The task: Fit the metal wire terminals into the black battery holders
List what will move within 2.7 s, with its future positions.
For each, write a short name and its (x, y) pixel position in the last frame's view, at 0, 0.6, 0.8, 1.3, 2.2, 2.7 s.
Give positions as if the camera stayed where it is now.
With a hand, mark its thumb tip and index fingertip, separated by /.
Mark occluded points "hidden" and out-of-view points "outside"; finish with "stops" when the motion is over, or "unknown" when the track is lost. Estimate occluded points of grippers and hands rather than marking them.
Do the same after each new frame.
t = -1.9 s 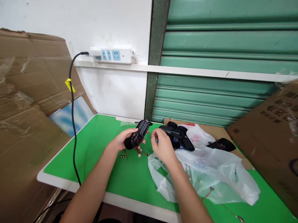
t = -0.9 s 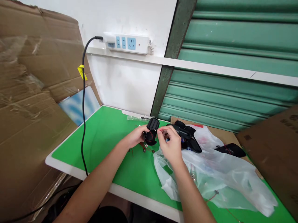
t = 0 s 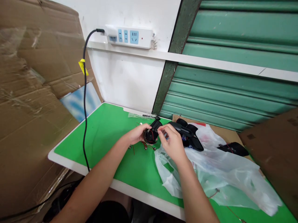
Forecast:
left hand: (152, 128)/(154, 131) (153, 130)/(155, 130) (153, 130)/(156, 130) (152, 130)/(155, 129) (156, 133)/(158, 129) (155, 132)/(155, 130)
right hand: (159, 131)/(157, 133) (159, 131)/(156, 133) (159, 132)/(156, 133) (158, 132)/(155, 133) (156, 136)/(159, 125) (156, 135)/(159, 125)

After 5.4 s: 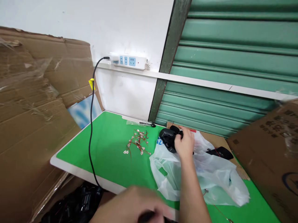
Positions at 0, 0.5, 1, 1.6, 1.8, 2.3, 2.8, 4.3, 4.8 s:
black battery holder: (169, 136) (170, 134) (155, 139) (144, 128) (142, 126) (143, 126) (144, 127) (141, 122) (143, 126)
black battery holder: (181, 134) (181, 134) (181, 134) (181, 134) (181, 134) (183, 141) (184, 139) stops
black battery holder: (171, 128) (171, 128) (171, 128) (171, 134) (171, 132) (174, 138) stops
left hand: (164, 195)/(172, 196) (146, 130)/(148, 131) (145, 124)/(153, 134) (138, 124)/(145, 127) (136, 121)/(144, 125) (137, 122)/(144, 125) (139, 123)/(146, 125) (136, 121)/(141, 121) (138, 123)/(144, 123)
right hand: (178, 135)/(177, 126) (170, 134)/(174, 127) (156, 133)/(154, 138) (177, 132)/(177, 128) (167, 137)/(169, 133) (186, 134)/(185, 133) (180, 152)/(174, 149) outside (177, 143)/(177, 140)

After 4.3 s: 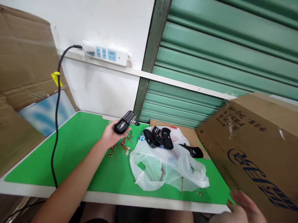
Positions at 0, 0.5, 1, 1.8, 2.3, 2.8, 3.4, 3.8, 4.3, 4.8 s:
black battery holder: (125, 122) (128, 126) (127, 125) (139, 135) (151, 139) (151, 139) (151, 139) (150, 138) (149, 136) (162, 124)
black battery holder: (150, 138) (150, 138) (150, 138) (158, 137) (163, 133) (126, 132) (126, 138) (138, 137) (140, 139) (150, 138)
black battery holder: (167, 138) (167, 138) (182, 137) (175, 137) stops
black battery holder: (157, 136) (159, 136) (165, 135) stops
left hand: (120, 122)/(125, 121) (122, 124)/(128, 123) (122, 123)/(128, 123) (136, 135)/(136, 135) (145, 134)/(147, 134) (127, 122)/(132, 127) (129, 132)/(133, 133) (135, 144)/(137, 135) (139, 144)/(142, 133) (151, 144)/(151, 132)
right hand: (226, 196)/(234, 188) (160, 138)/(160, 136) (188, 139)/(186, 141) (161, 144)/(160, 144) (173, 140)/(174, 143) (141, 123)/(141, 120) (160, 129)/(160, 129) (149, 135)/(154, 134) (149, 137)/(149, 134) (165, 126)/(167, 123)

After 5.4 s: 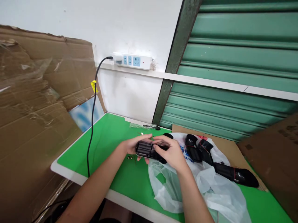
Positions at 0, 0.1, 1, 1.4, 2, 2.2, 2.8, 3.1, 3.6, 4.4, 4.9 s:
black battery holder: (150, 151) (152, 148) (137, 128) (141, 131) (152, 139) (153, 139) (153, 139) (153, 139) (152, 139) (153, 140) (154, 144)
red wire with metal terminals: hidden hidden (147, 146) (155, 135) (159, 133) (160, 133) (159, 134) (159, 132) (157, 132) (159, 135) (162, 136)
left hand: (152, 135)/(158, 149) (149, 137)/(157, 143) (130, 118)/(143, 122) (135, 118)/(146, 124) (147, 127)/(152, 129) (149, 129)/(153, 129) (150, 131)/(152, 128) (150, 131)/(152, 128) (150, 131)/(152, 127) (153, 132)/(153, 129) (153, 132)/(156, 132)
right hand: (154, 145)/(152, 140) (161, 138)/(161, 133) (149, 146)/(147, 147) (155, 137)/(155, 138) (156, 136)/(156, 137) (157, 136)/(156, 137) (157, 136)/(156, 136) (157, 136)/(156, 136) (156, 136)/(155, 136) (159, 136)/(158, 137) (162, 136)/(161, 135)

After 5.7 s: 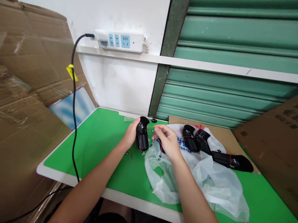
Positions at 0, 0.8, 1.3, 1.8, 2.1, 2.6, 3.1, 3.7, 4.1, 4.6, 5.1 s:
black battery holder: (142, 133) (144, 140) (142, 142) (143, 142) (143, 142) (143, 142) (144, 142) (144, 139) (147, 137) (150, 133) (152, 132)
red wire with metal terminals: (157, 142) (152, 142) (146, 153) (146, 151) (146, 151) (146, 151) (145, 152) (146, 147) (148, 144) (153, 132) (153, 131)
left hand: (139, 115)/(146, 125) (147, 122)/(149, 133) (149, 125)/(148, 133) (149, 126)/(149, 132) (149, 127)/(150, 132) (150, 127)/(151, 132) (150, 128)/(151, 132) (148, 125)/(150, 128) (149, 127)/(150, 124) (148, 127)/(151, 123) (152, 131)/(153, 124)
right hand: (155, 127)/(154, 127) (151, 132)/(155, 131) (147, 138)/(157, 129) (147, 136)/(158, 129) (147, 137)/(158, 129) (148, 137)/(158, 128) (148, 137)/(156, 128) (147, 135)/(155, 126) (149, 132)/(157, 126) (154, 132)/(159, 125) (156, 132)/(156, 125)

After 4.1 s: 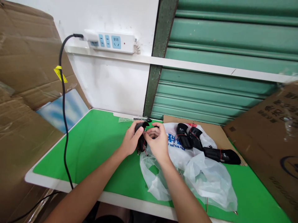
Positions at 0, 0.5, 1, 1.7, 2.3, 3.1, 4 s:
black battery holder: (141, 136) (145, 133) (146, 132) (147, 130) (150, 133) (145, 133) (144, 130)
red wire with metal terminals: (143, 143) (147, 131) (147, 130) (148, 128) (154, 138) (150, 134) (146, 131)
left hand: (143, 127)/(144, 124) (142, 127)/(145, 123) (146, 131)/(147, 123) (138, 127)/(140, 120) (140, 124)/(147, 125) (143, 131)/(148, 129) (142, 129)/(144, 131)
right hand: (144, 132)/(151, 126) (148, 131)/(153, 124) (151, 132)/(150, 125) (149, 133)/(150, 124) (159, 125)/(157, 123) (155, 124)/(157, 126) (147, 130)/(147, 128)

